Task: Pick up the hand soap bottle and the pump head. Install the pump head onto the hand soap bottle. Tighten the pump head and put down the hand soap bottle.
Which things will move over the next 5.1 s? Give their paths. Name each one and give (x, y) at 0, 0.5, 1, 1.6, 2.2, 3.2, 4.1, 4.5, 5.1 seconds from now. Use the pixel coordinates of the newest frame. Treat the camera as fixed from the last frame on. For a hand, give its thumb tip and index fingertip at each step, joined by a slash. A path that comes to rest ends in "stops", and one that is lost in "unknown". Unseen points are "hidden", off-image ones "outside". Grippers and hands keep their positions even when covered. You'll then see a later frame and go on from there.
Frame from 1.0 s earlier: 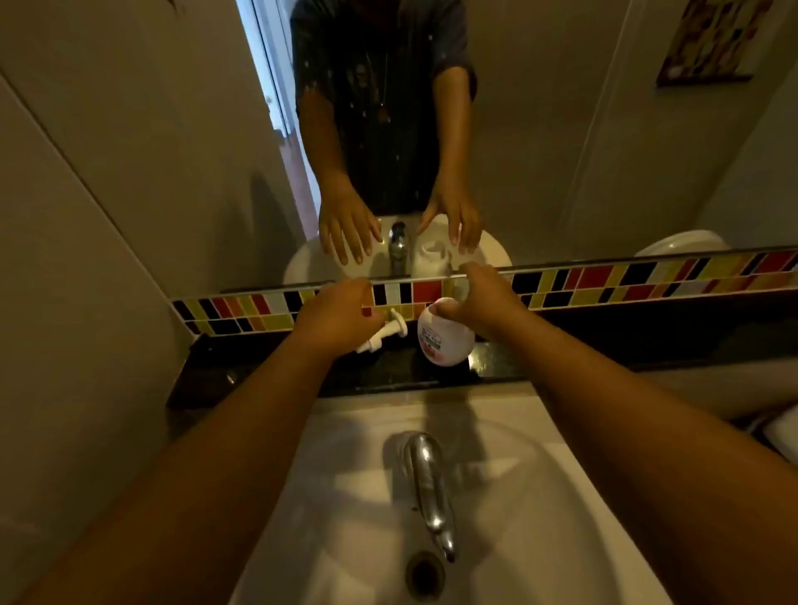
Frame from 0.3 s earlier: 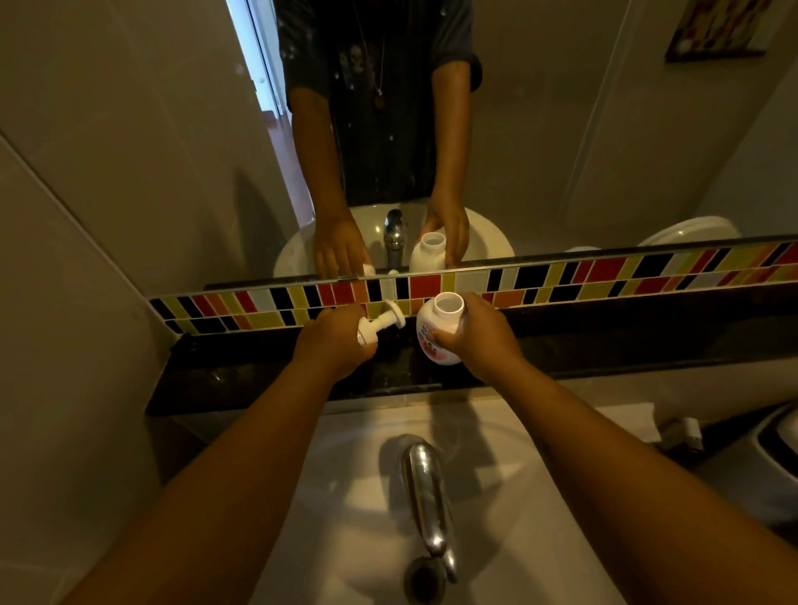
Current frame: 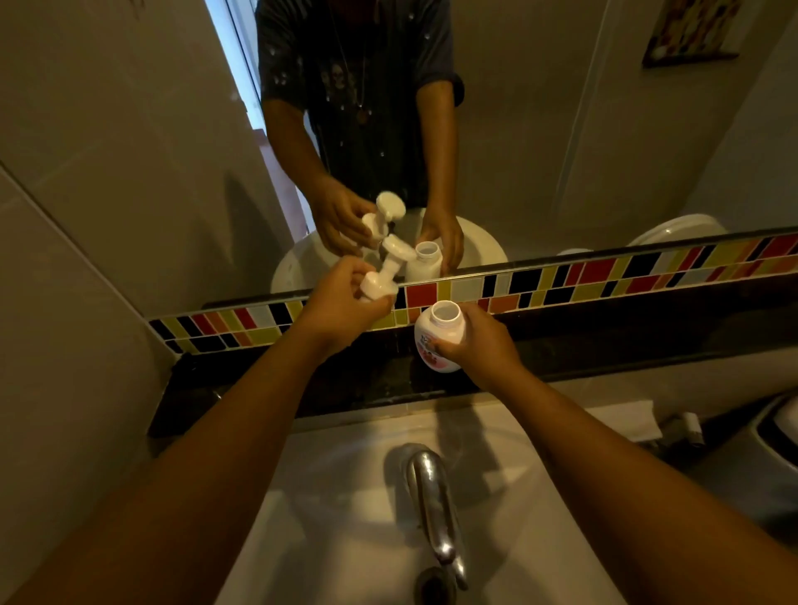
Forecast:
white pump head: (385, 271) (426, 237) (449, 285) (448, 298) (445, 298) (448, 297) (446, 293) stops
left hand: (396, 296)/(381, 270) (444, 259)/(424, 234) (452, 315)/(447, 277) (460, 328)/(447, 286) (449, 325)/(442, 288) (462, 322)/(451, 287) (457, 319)/(446, 282) (455, 329)/(443, 283) (453, 337)/(443, 304)
right hand: (426, 341)/(445, 310) (429, 342)/(447, 311) (432, 342)/(450, 311) (431, 342)/(449, 313) (433, 344)/(451, 311) (436, 342)/(450, 310) (437, 341)/(454, 310) (453, 348)/(463, 302) (446, 294)/(443, 266)

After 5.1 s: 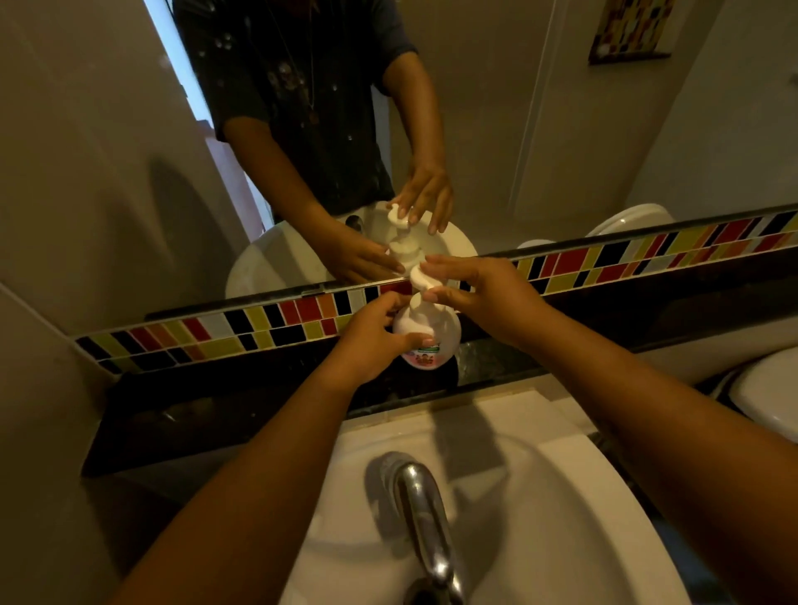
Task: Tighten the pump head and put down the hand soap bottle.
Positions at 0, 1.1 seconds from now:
white hand soap bottle with pink label: (426, 336) (404, 334)
white pump head: (425, 288) (403, 277)
left hand: (434, 338)/(421, 302) (394, 343)/(381, 303)
right hand: (426, 292)/(421, 262) (413, 329)/(415, 299)

